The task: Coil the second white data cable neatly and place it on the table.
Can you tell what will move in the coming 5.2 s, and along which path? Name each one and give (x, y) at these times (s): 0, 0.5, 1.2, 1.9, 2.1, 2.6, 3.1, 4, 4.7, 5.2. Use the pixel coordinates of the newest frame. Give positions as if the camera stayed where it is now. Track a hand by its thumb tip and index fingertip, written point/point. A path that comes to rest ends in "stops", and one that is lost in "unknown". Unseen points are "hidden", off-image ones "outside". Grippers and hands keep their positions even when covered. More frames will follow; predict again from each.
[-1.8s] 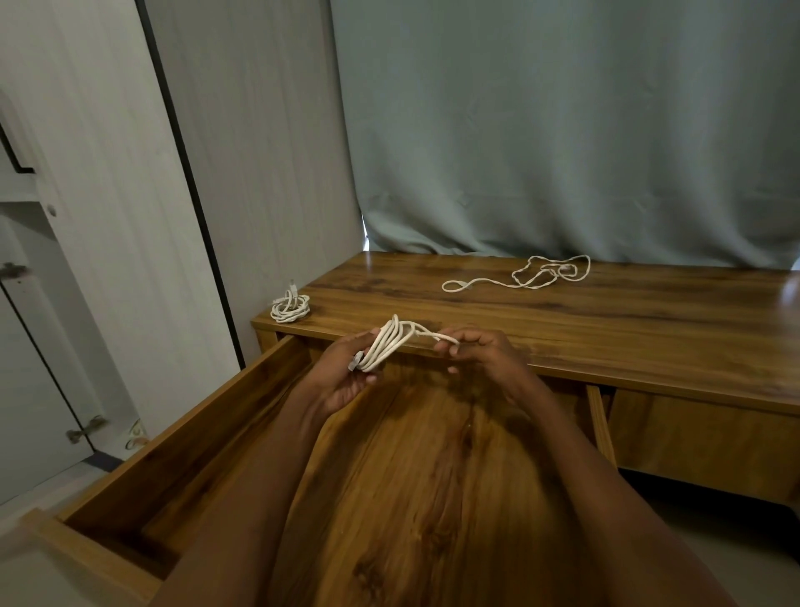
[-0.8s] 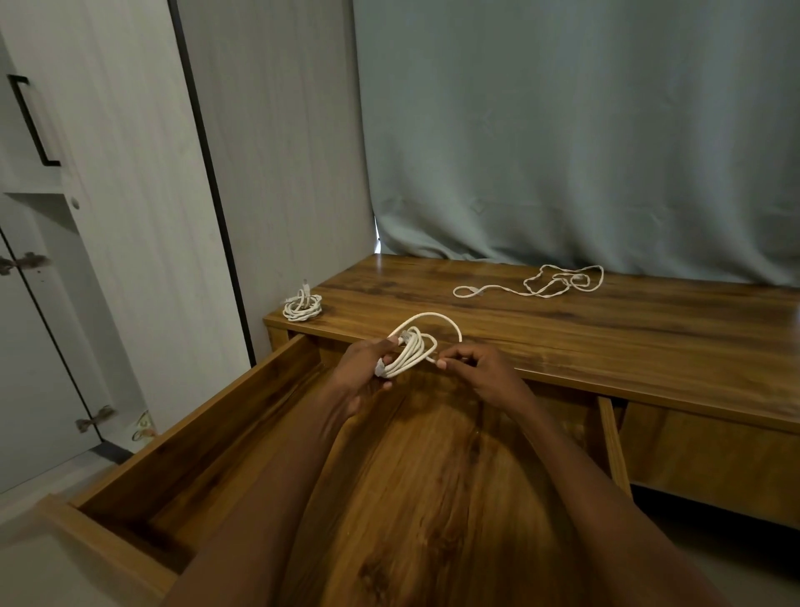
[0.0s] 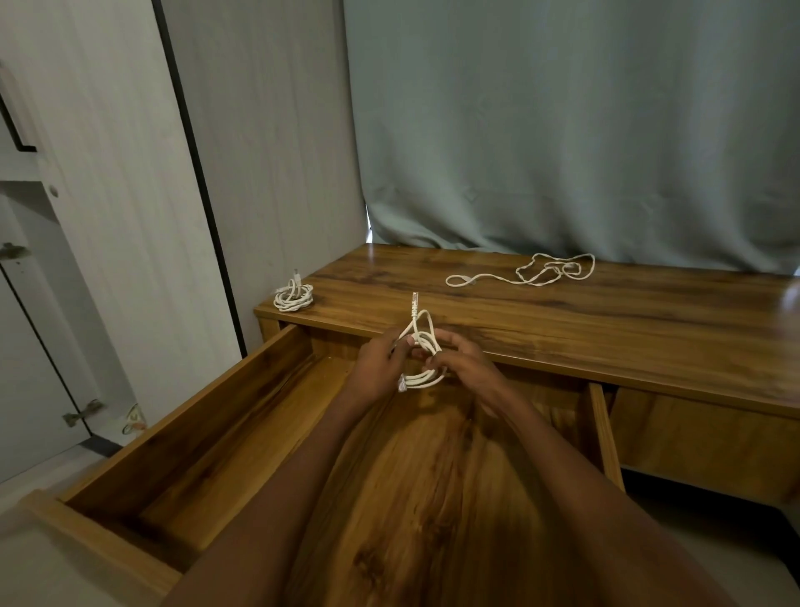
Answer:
white data cable with clear plugs: (420, 354) (422, 354) (432, 356) (440, 361) (443, 358) (442, 356) (418, 344) (433, 356) (458, 370) (436, 362)
left hand: (409, 335)/(418, 332) (411, 341)/(421, 341) (423, 346)/(420, 333) (426, 364)/(432, 348) (432, 353)/(447, 348) (425, 345)/(436, 328) (397, 333)/(411, 317) (419, 344)/(430, 319) (456, 358)/(466, 334) (426, 336)/(431, 322)
right hand: (428, 368)/(424, 338) (420, 347)/(426, 323) (462, 318)/(465, 310) (465, 325)/(463, 323) (480, 323)/(475, 318) (451, 335)/(444, 332) (426, 357)/(423, 325) (435, 329)/(428, 307) (468, 339)/(452, 337) (433, 331)/(423, 330)

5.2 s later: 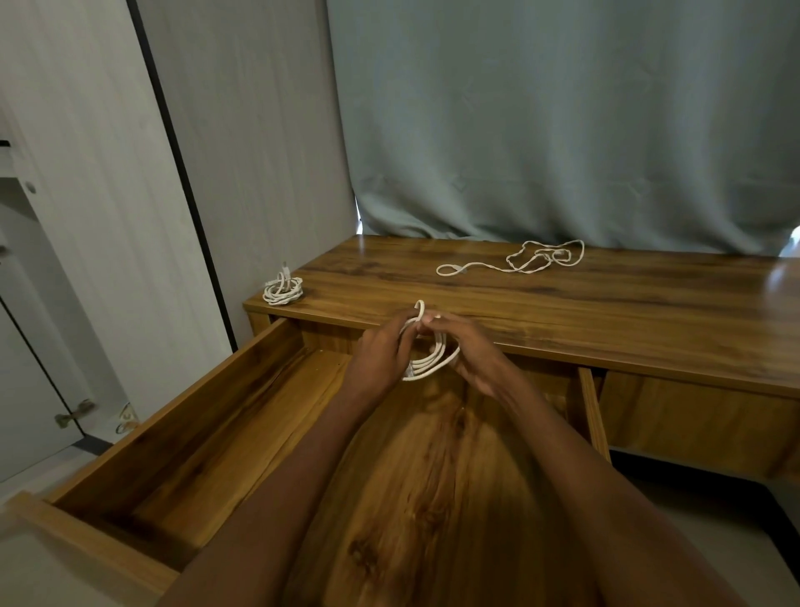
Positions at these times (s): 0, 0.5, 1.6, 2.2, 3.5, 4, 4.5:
white data cable with clear plugs: (426, 350) (415, 340) (415, 341) (426, 312) (415, 332) (422, 333) (423, 337)
left hand: (416, 325)/(421, 311) (406, 319)/(403, 296) (409, 319)/(412, 318) (390, 317)/(410, 308) (385, 314)/(403, 315) (405, 323)/(416, 308) (413, 325)/(427, 312)
right hand: (423, 320)/(413, 319) (421, 321)/(414, 313) (414, 339)/(413, 304) (440, 302)/(442, 278) (430, 314)/(431, 292) (436, 307)/(422, 316) (437, 319)/(440, 289)

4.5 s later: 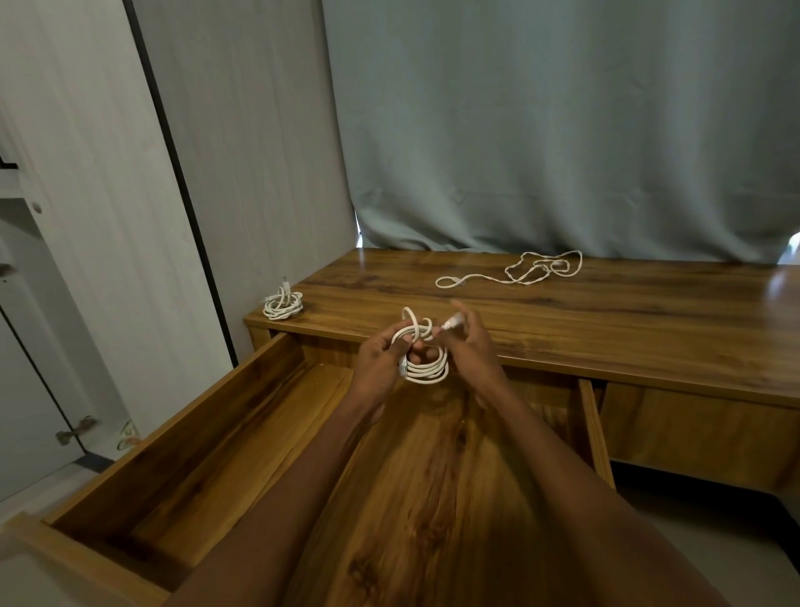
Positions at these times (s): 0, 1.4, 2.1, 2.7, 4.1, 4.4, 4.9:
white data cable with clear plugs: (421, 350) (430, 355) (414, 355) (439, 366) (426, 369) (416, 365) (418, 367)
left hand: (411, 339)/(425, 326) (416, 331)/(424, 324) (402, 331)/(403, 335) (431, 346)/(440, 343) (425, 350)/(433, 349) (414, 347)/(416, 340) (414, 344)/(418, 349)
right hand: (436, 333)/(438, 303) (448, 330)/(422, 323) (431, 339)/(425, 317) (451, 313)/(444, 334) (450, 326)/(436, 315) (438, 347)/(430, 359) (437, 343)/(419, 324)

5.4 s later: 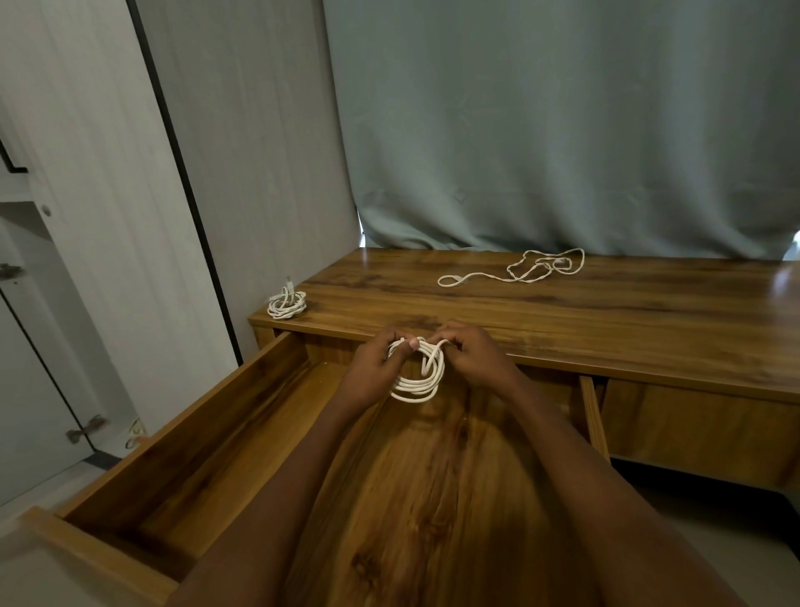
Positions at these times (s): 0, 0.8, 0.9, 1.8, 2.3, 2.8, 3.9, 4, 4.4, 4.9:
white data cable with clear plugs: (418, 368) (418, 371) (420, 372) (421, 357) (433, 374) (431, 361) (450, 369) (451, 369) (440, 369) (427, 356)
left hand: (413, 342)/(413, 344) (416, 347)/(413, 347) (415, 349)/(411, 350) (412, 340)/(415, 337) (427, 358)/(431, 346) (422, 346)/(419, 337) (444, 358)/(431, 348) (442, 355)/(431, 348) (430, 349)/(422, 348) (420, 340)/(411, 337)
right hand: (440, 349)/(423, 346) (424, 350)/(420, 352) (426, 356)/(421, 352) (452, 321)/(443, 316) (441, 332)/(440, 350) (439, 337)/(424, 337) (456, 323)/(448, 339) (451, 326)/(447, 341) (443, 323)/(441, 344) (431, 360)/(420, 335)

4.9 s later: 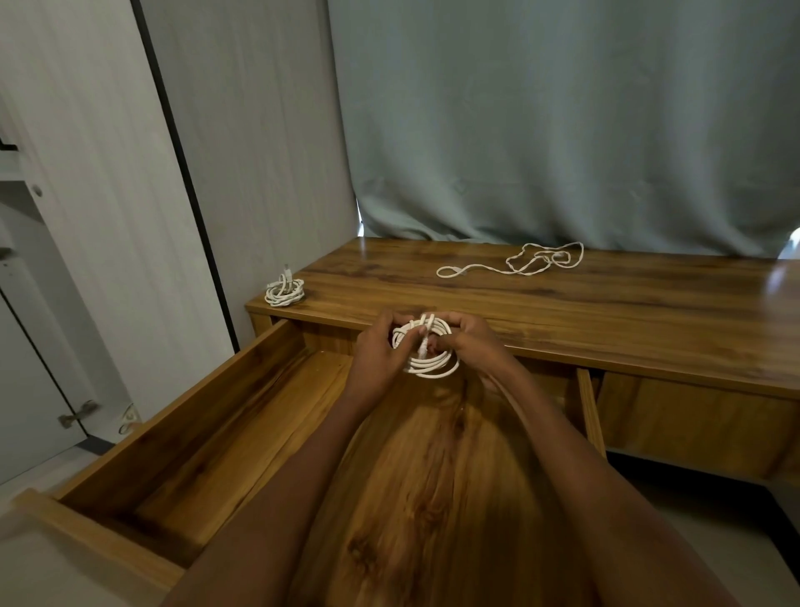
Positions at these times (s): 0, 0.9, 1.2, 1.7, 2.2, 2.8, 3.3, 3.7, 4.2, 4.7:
white data cable with clear plugs: (426, 345) (414, 344) (422, 353) (424, 358) (412, 350) (416, 338) (420, 343) (435, 337) (410, 347) (383, 330)
left hand: (420, 329)/(411, 326) (412, 326)/(403, 331) (419, 334)/(408, 337) (421, 340)/(410, 331) (410, 331)/(400, 325) (405, 320)/(409, 311) (409, 325)/(412, 309) (422, 324)/(420, 303) (399, 319)/(403, 317) (371, 302)/(369, 308)
right hand: (430, 350)/(419, 324) (424, 323)/(417, 314) (437, 311)/(433, 327) (438, 323)/(434, 324) (420, 343)/(413, 331) (425, 331)/(412, 323) (422, 301)/(419, 327) (431, 302)/(426, 321) (409, 329)/(426, 301) (392, 328)/(385, 313)

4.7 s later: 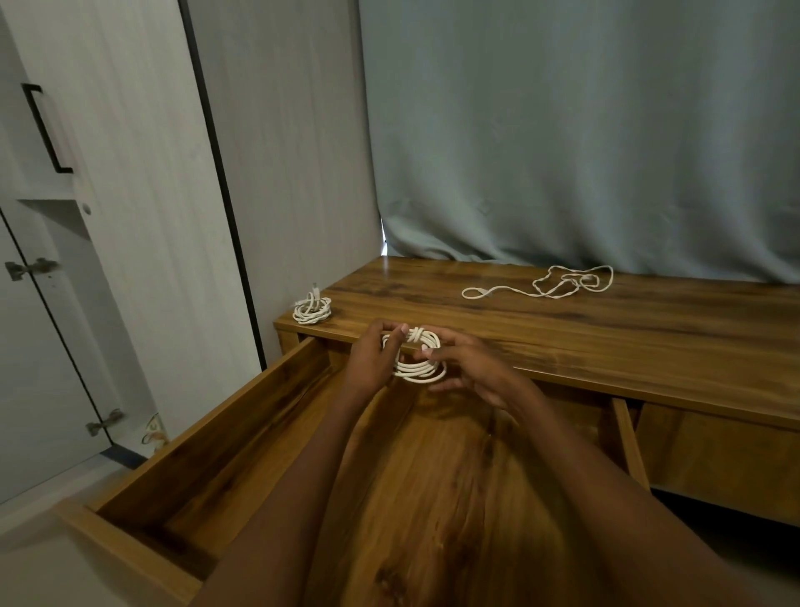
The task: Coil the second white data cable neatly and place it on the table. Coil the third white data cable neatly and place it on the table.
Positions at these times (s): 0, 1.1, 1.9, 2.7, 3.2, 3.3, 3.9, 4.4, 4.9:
white data cable with clear plugs: (416, 354) (354, 299) (331, 297) stops
thin twisted white data cable: (556, 283) (556, 283) (556, 283) (556, 283) (556, 283) (556, 282) (527, 302) (518, 316) (519, 329)
left hand: (402, 325)/(399, 330) (325, 312)/(319, 306) (334, 310)/(329, 304) (380, 322)/(376, 313) (414, 326)/(409, 315) (413, 328)/(408, 317) (408, 349)/(413, 321) (418, 363)/(416, 368) (433, 327)/(417, 356)
right hand: (423, 351)/(415, 336) (368, 296)/(373, 294) (342, 283)/(340, 290) (422, 304)/(420, 298) (468, 306)/(470, 297) (470, 306)/(470, 299) (453, 347)/(449, 348) (440, 359)/(440, 356) (439, 373)/(436, 377)

